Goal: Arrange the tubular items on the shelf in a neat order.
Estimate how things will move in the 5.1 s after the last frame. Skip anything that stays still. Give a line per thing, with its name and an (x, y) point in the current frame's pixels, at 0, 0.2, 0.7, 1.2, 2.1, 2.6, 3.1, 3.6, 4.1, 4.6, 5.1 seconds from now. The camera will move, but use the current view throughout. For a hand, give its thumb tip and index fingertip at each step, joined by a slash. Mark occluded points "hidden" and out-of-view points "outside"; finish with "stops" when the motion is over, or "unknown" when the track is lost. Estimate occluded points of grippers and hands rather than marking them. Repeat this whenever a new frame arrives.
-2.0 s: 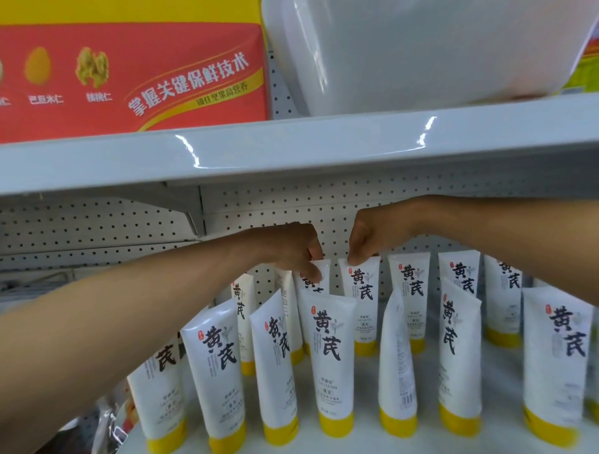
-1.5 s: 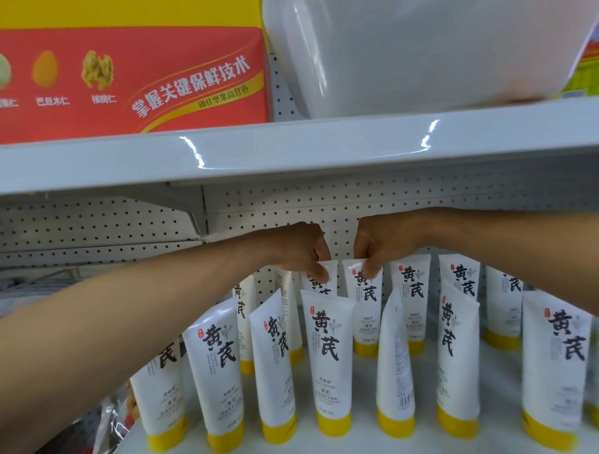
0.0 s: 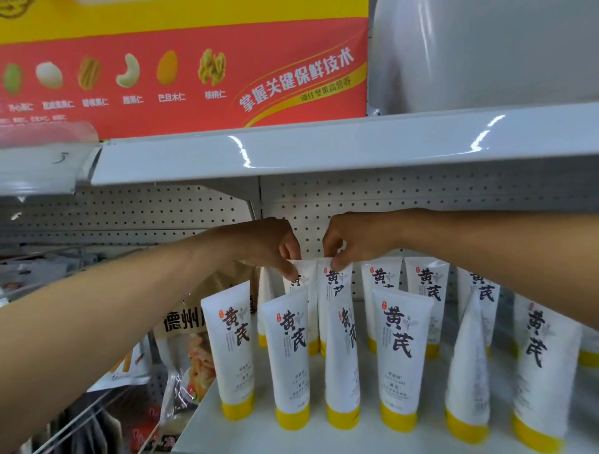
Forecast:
white tube with yellow cap: (264, 298) (264, 298) (264, 298) (263, 301) (248, 284) (250, 283) (250, 285) (253, 299) stops
white tube with yellow cap: (304, 290) (304, 289) (300, 287) (296, 285) (287, 289) (283, 290) (284, 288) (291, 282) (296, 278) stops
white tube with yellow cap: (334, 288) (334, 288) (335, 292) (333, 301) (333, 301) (333, 301) (333, 301) (332, 298) (331, 296) (330, 294) (340, 290)
left hand: (299, 277)/(300, 269) (301, 281)/(305, 270) (300, 262)/(304, 262) (262, 275)/(274, 263) (252, 275)/(258, 269) (253, 282)/(262, 273) (257, 284)/(263, 277) (291, 286)/(297, 262) (297, 286)/(301, 261) (296, 286)/(302, 262) (314, 257)/(308, 243)
right hand: (328, 269)/(330, 268) (327, 278)/(334, 276) (329, 278)/(337, 271) (295, 281)/(298, 277) (287, 280)/(289, 278) (286, 284)/(285, 282) (286, 283)/(289, 278) (325, 280)/(328, 275) (330, 282)/(334, 276) (330, 283)/(336, 279) (344, 253)/(334, 237)

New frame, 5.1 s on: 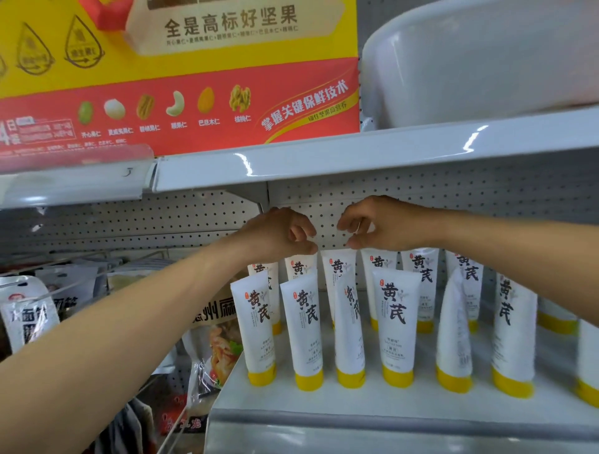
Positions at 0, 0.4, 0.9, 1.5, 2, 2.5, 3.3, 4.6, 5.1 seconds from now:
white tube with yellow cap: (454, 330) (454, 330) (454, 330) (447, 318) (445, 321) (447, 324) (452, 325) (470, 335) (472, 339)
white tube with yellow cap: (515, 332) (515, 332) (515, 332) (523, 329) (502, 328) (510, 329) (508, 325) (535, 335) (536, 343)
left hand: (320, 247)/(315, 237) (315, 247)/(319, 228) (431, 409)/(430, 376) (434, 269)/(477, 250) (450, 291)/(466, 276) (474, 289)/(466, 279) (495, 419)/(476, 368) (504, 407)/(488, 380) (532, 438)/(487, 390)
right hand: (346, 242)/(337, 230) (417, 232)/(400, 209) (525, 382)/(521, 383) (545, 253)/(547, 266) (509, 282)/(555, 286) (512, 295)/(517, 291) (526, 411)/(499, 367) (556, 419)/(493, 383) (577, 429)/(519, 408)

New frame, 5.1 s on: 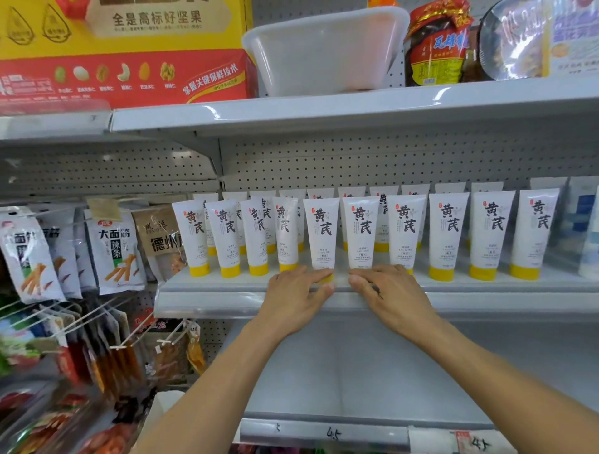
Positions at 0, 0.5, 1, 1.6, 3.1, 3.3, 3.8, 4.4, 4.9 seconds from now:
white tube with yellow cap: (193, 238) (193, 238) (193, 238) (193, 238) (193, 238) (193, 238) (193, 238) (185, 241) (175, 243)
white tube with yellow cap: (226, 238) (226, 238) (226, 238) (226, 238) (226, 238) (226, 238) (226, 238) (156, 233) (159, 238)
white tube with yellow cap: (256, 237) (256, 237) (256, 237) (255, 233) (247, 242) stops
white tube with yellow cap: (287, 234) (287, 234) (287, 234) (286, 232) (281, 241) stops
left hand: (335, 282)/(332, 270) (256, 274)/(253, 259) (246, 251)/(247, 243) (259, 265)/(267, 240) (254, 211)/(257, 207) (252, 220)/(254, 212) (207, 186)/(208, 170) (182, 219)/(188, 210) (172, 220)/(179, 212)
right hand: (354, 274)/(347, 278) (294, 281)/(290, 270) (268, 242)/(268, 234) (275, 269)/(271, 243) (280, 218)/(283, 218) (280, 219)/(281, 218) (228, 199)/(231, 183) (211, 220)/(210, 220) (203, 220)/(203, 221)

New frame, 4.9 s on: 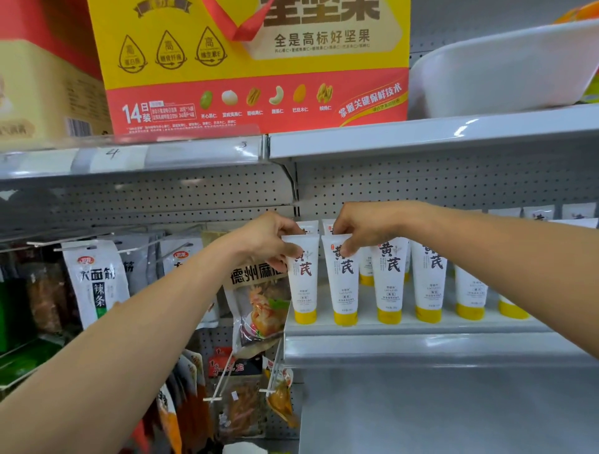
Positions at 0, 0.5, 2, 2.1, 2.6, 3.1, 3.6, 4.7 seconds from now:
left hand: (299, 253)/(303, 244) (313, 281)/(293, 248) (314, 303)/(279, 282) (326, 312)/(302, 290) (416, 336)/(413, 301) (410, 329)/(404, 295) (413, 329)/(402, 301) (518, 328)/(485, 299)
right hand: (340, 253)/(338, 253) (337, 259)/(333, 241) (359, 332)/(345, 312) (387, 337)/(374, 317) (435, 327)/(425, 305) (418, 322)/(408, 299) (424, 326)/(413, 302) (515, 321)/(498, 300)

